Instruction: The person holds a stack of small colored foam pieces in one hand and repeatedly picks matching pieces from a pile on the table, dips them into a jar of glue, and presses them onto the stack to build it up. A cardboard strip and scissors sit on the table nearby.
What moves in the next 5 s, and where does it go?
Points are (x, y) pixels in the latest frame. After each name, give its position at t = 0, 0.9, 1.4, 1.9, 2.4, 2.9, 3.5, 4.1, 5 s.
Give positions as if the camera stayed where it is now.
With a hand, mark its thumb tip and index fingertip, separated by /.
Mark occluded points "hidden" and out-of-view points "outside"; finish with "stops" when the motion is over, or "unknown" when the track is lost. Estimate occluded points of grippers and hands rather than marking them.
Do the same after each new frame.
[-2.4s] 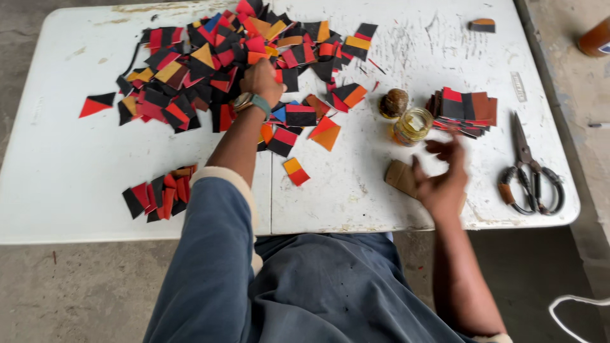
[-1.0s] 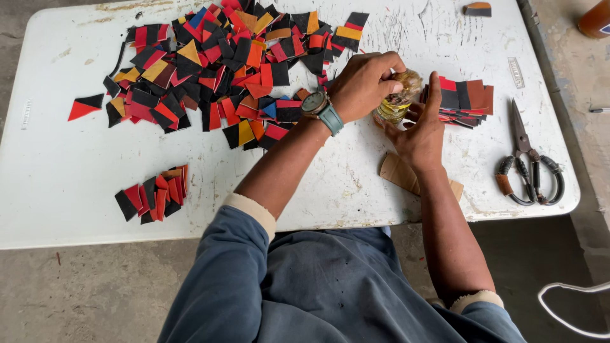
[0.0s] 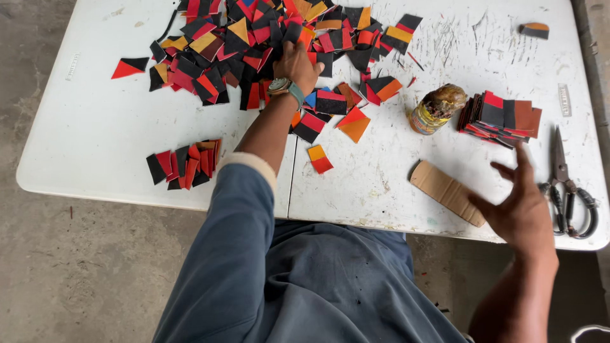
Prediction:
cardboard strip: (450, 193) (391, 168) (384, 176) (389, 182) (391, 179) (396, 182) (399, 159) (386, 160) (382, 137)
black and red foam piece: hidden hidden (345, 145) (356, 176) (361, 175) (350, 185) (367, 153) (356, 153) (351, 135)
left hand: (326, 66)/(307, 45) (318, 40)/(308, 33) (345, 130)/(346, 125) (357, 182)/(364, 150) (355, 192)/(369, 157) (345, 176)/(357, 163) (360, 153)/(349, 147) (354, 156)/(347, 138) (353, 134)/(353, 117)
right hand: (464, 194)/(522, 143) (400, 190)/(422, 146) (398, 200)/(414, 153) (401, 206)/(412, 160) (406, 199)/(428, 163) (413, 204)/(431, 157) (415, 170)/(433, 136) (388, 164)/(401, 123) (404, 137)/(424, 92)

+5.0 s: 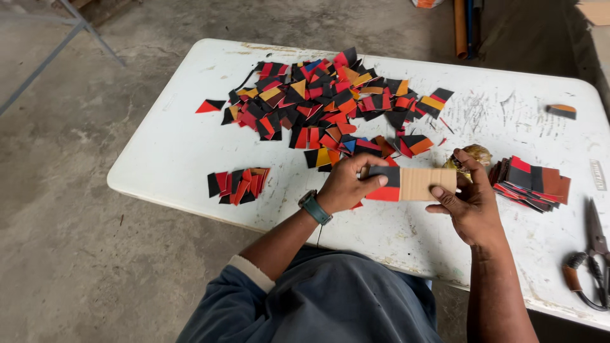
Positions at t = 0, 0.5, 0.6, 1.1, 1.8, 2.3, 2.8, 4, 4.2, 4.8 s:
cardboard strip: (412, 184) (406, 174) (406, 175) (402, 182) (413, 205) (477, 232) stops
black and red foam piece: (383, 183) (377, 173) (377, 174) (374, 180) (379, 205) (373, 233) (369, 224) (369, 224) (373, 231) (395, 197)
orange and red foam piece: (387, 170) (387, 170) (387, 170) (387, 170) (387, 170) (387, 170) (387, 170) (347, 200) (347, 196) (382, 205)
left hand: (385, 181)/(386, 166) (378, 173)/(379, 157) (379, 172)/(380, 156) (376, 177)/(376, 161) (372, 194)/(368, 188) (375, 223)/(372, 217) (385, 177)/(370, 168) (341, 196)/(344, 184) (340, 194)/(342, 182) (371, 203)/(365, 193)
right hand: (434, 190)/(454, 153) (427, 186)/(453, 151) (427, 187)/(452, 152) (428, 191)/(454, 161) (438, 215)/(465, 182) (502, 241)/(527, 218) (500, 243)/(526, 223) (387, 232)/(397, 186) (377, 229)/(374, 186) (408, 203)/(427, 191)

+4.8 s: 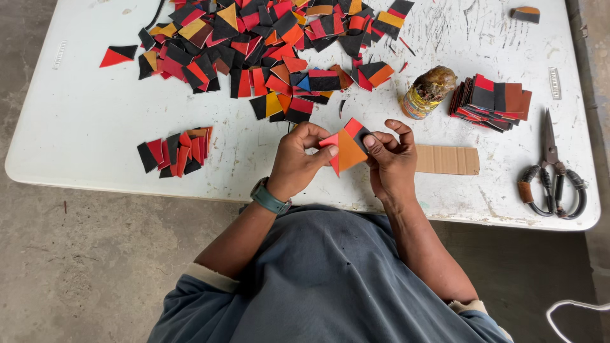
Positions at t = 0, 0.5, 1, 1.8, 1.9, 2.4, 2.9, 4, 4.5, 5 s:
orange and red foam piece: (343, 152) (338, 136) (344, 138) hidden hidden hidden hidden hidden hidden hidden
stack of colored foam pieces: hidden hidden hidden (343, 156) (334, 154) (328, 171) (326, 173) stops
black and crimson foam piece: (299, 110) (299, 110) (299, 110) (299, 110) (299, 110) (299, 110) (301, 111) (336, 150) (325, 166) hidden
small yellow and red foam piece: (301, 135) (301, 135) (301, 135) (301, 135) (301, 135) (301, 135) (301, 135) (301, 135) (301, 135) (315, 129)
left hand: (334, 148)/(327, 137) (333, 133)/(328, 116) (341, 135)/(337, 119) (345, 161)/(341, 147) (334, 161)/(333, 148) (318, 173)/(327, 165) (320, 176)/(321, 168) (319, 177)/(318, 168) (318, 180)/(320, 172) (317, 180)/(316, 173)
right hand: (372, 140)/(390, 125) (363, 153)/(376, 132) (362, 158)/(378, 137) (356, 161)/(371, 131) (365, 162)/(383, 130) (351, 125)/(353, 99) (303, 120)/(304, 74) (343, 160)/(337, 116) (337, 169)/(326, 131) (319, 129)/(315, 96)

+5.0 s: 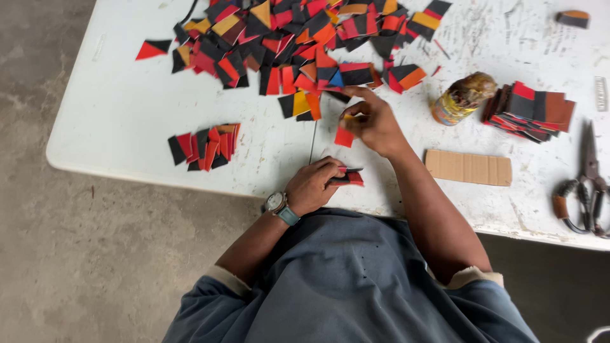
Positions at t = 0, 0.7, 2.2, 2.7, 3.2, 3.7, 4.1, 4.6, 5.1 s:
stack of colored foam pieces: (346, 177) (342, 170) (346, 174) (346, 176) (331, 173) (330, 168) (328, 172) (333, 167) (337, 171)
small yellow and red foam piece: (346, 131) (358, 123) hidden hidden hidden hidden hidden hidden hidden
yellow and black foam piece: (347, 95) (347, 95) (347, 95) (353, 110) (349, 128) (348, 134) (346, 135) (334, 160) (341, 163)
blue and red foam piece: (336, 79) (336, 79) (336, 79) (336, 79) (336, 79) (336, 79) (336, 79) (336, 79) (357, 94)
left hand: (338, 181)/(338, 174) (340, 177)/(336, 170) (344, 175)/(340, 166) (344, 175)/(339, 167) (331, 175)/(325, 167) (334, 173)/(327, 160) (329, 176)/(326, 164) stops
right hand: (343, 130)/(341, 96) (367, 122)/(374, 97) (363, 112)/(372, 78) (369, 110)/(380, 74) (363, 128)/(368, 95) (365, 137)/(365, 103) (360, 136)/(361, 103) (357, 143)/(348, 106) (372, 97)/(381, 65)

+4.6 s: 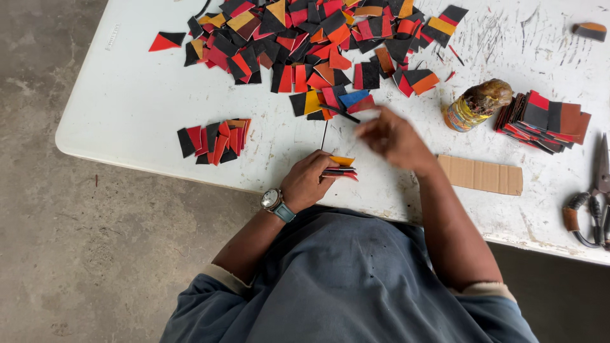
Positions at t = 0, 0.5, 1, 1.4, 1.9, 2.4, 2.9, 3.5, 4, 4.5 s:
yellow and black foam piece: (341, 161) (347, 165) (353, 165) hidden hidden hidden hidden hidden hidden hidden
blue and red foam piece: (356, 101) (374, 95) (374, 137) (370, 139) (350, 162) hidden hidden hidden hidden hidden
red and dark gray foam piece: (335, 97) (335, 97) (335, 97) (335, 97) (335, 97) (344, 97) (367, 123) (377, 136) (357, 152) (347, 157)
left hand: (336, 176)/(333, 166) (340, 178)/(335, 169) (343, 180)/(341, 171) (345, 178)/(343, 165) (346, 177)/(343, 167) (347, 175)/(344, 157) (345, 175)/(343, 162) (347, 177)/(343, 164) (345, 176)/(342, 161) (346, 173)/(338, 163)
right hand: (365, 145)/(358, 107) (382, 100)/(393, 68) (384, 136)/(388, 96) (385, 144)/(385, 106) (372, 139)/(367, 103) (346, 108)/(342, 61) (377, 128)/(379, 86) (380, 146)/(387, 100) (373, 160)/(369, 127) (359, 134)/(352, 95)

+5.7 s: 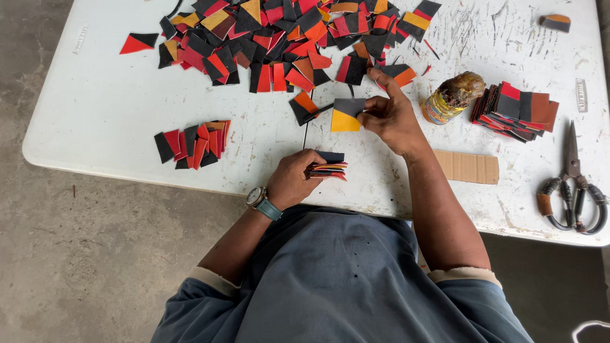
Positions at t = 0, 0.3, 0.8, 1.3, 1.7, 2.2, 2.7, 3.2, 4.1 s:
stack of colored foam pieces: (328, 167) (322, 168) (319, 169) (324, 160) (323, 176) (322, 173) (313, 176) (316, 176) (328, 175)
red and dark gray foam piece: (330, 157) (325, 159) (322, 158) (325, 152) (327, 166) (326, 164) (316, 167) (319, 166) hidden
black and yellow foam piece: (348, 114) (413, 155) (417, 176) (477, 31) (455, 51) stops
orange and black foam piece: (303, 108) (303, 108) (303, 108) (303, 108) (299, 110) (349, 113) (415, 172) (394, 170) (336, 151)
left hand: (327, 175)/(321, 163) (322, 176)/(316, 164) (320, 177)/(314, 165) (328, 173)/(319, 162) (326, 185)/(317, 173) (324, 184)/(317, 172) (317, 185)/(308, 172) (318, 187)/(310, 174) (329, 184)/(323, 164)
right hand: (362, 124)/(370, 74) (423, 155)/(442, 109) (434, 175)/(448, 134) (454, 104)/(491, 78) (312, 107)/(287, 80) (360, 110)/(367, 69) (424, 169)/(436, 140) (400, 159)/(406, 133) (354, 160)/(352, 124)

